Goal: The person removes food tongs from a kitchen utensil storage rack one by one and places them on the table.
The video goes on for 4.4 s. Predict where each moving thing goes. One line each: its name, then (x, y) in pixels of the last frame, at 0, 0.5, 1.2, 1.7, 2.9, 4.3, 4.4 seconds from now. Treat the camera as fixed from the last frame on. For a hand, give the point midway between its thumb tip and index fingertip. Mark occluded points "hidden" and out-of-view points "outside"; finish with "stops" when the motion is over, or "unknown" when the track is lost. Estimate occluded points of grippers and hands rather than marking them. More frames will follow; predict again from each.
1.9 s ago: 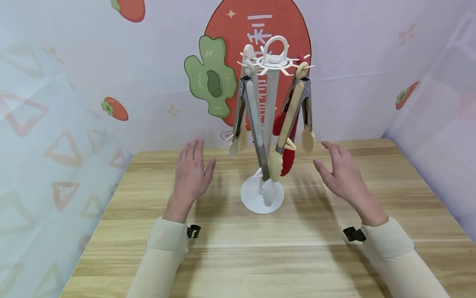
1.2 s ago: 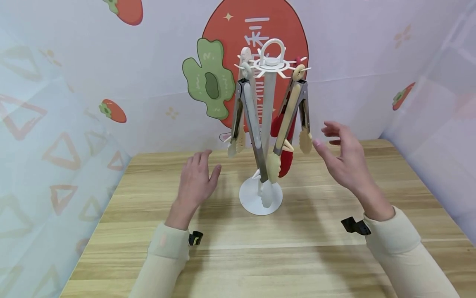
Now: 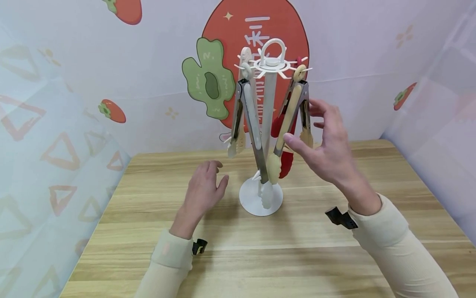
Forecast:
cream-yellow tipped steel tongs: (291, 118) (291, 118) (293, 117) (305, 111) (330, 117) (340, 141) (339, 146)
right hand: (294, 118) (287, 119) (289, 114) (299, 108) (325, 116) (337, 139) (339, 142)

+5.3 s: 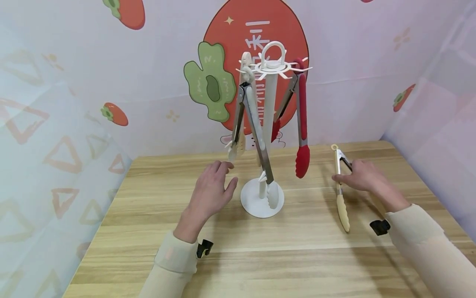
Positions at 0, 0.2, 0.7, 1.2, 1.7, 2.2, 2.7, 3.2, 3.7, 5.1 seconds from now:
cream-yellow tipped steel tongs: (341, 180) (345, 181) (350, 185) (352, 188) (347, 189) (349, 189) (349, 191) (349, 191) (348, 204) (348, 204)
left hand: (230, 174) (231, 175) (230, 175) (228, 168) (226, 156) (228, 150) (227, 149) (226, 146) (225, 138) (248, 125)
right hand: (340, 178) (340, 179) (343, 182) (347, 184) (345, 185) (345, 185) (345, 185) (345, 184) (344, 181) (321, 174)

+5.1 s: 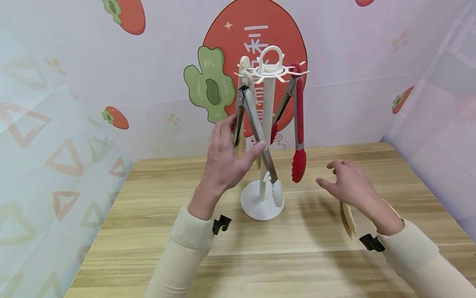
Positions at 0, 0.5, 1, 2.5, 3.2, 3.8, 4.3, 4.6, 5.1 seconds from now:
white tipped steel tongs: (254, 131) (254, 131) (253, 131) (249, 129) (243, 125) (234, 129) (222, 140) (213, 148) (203, 157)
left hand: (247, 128) (251, 126) (254, 129) (249, 125) (244, 123) (235, 127) (222, 134) (214, 140) (202, 149)
right hand: (320, 176) (315, 172) (313, 172) (313, 174) (313, 173) (313, 171) (313, 169) (313, 166) (312, 158)

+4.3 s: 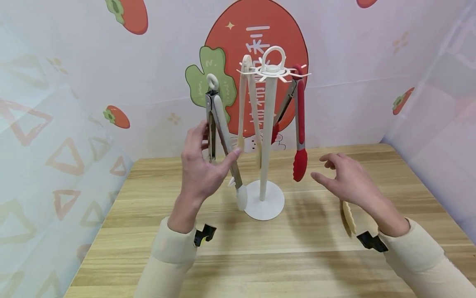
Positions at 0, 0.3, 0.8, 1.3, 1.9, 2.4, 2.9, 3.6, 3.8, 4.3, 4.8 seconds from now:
white tipped steel tongs: (224, 139) (215, 147) (205, 156) (199, 162) (195, 170) (192, 175) (186, 179) (180, 187) (179, 189) (177, 193) (176, 198)
left hand: (224, 133) (215, 139) (204, 148) (196, 153) (191, 161) (185, 163) (178, 166) (172, 175) (171, 177) (171, 184) (172, 190)
right hand: (314, 168) (314, 165) (313, 158) (313, 146) (313, 134) (308, 131) (306, 128) (306, 129) (305, 129) (302, 126) (296, 122)

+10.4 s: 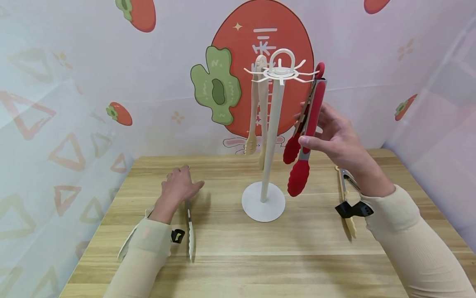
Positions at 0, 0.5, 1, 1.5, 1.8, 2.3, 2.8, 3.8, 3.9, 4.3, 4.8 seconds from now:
red tipped steel tongs: (309, 126) (315, 130) (318, 140) (319, 151) (317, 157) (315, 165) (315, 173) (313, 184) (313, 185) (312, 187) (310, 189)
left hand: (190, 174) (193, 172) (196, 166) (202, 160) (206, 157) (212, 152) (217, 148) (225, 138) (226, 138) (228, 136) (230, 136)
right hand: (299, 122) (305, 126) (310, 136) (311, 147) (310, 152) (309, 158) (307, 165) (308, 181) (308, 181) (308, 183) (305, 184)

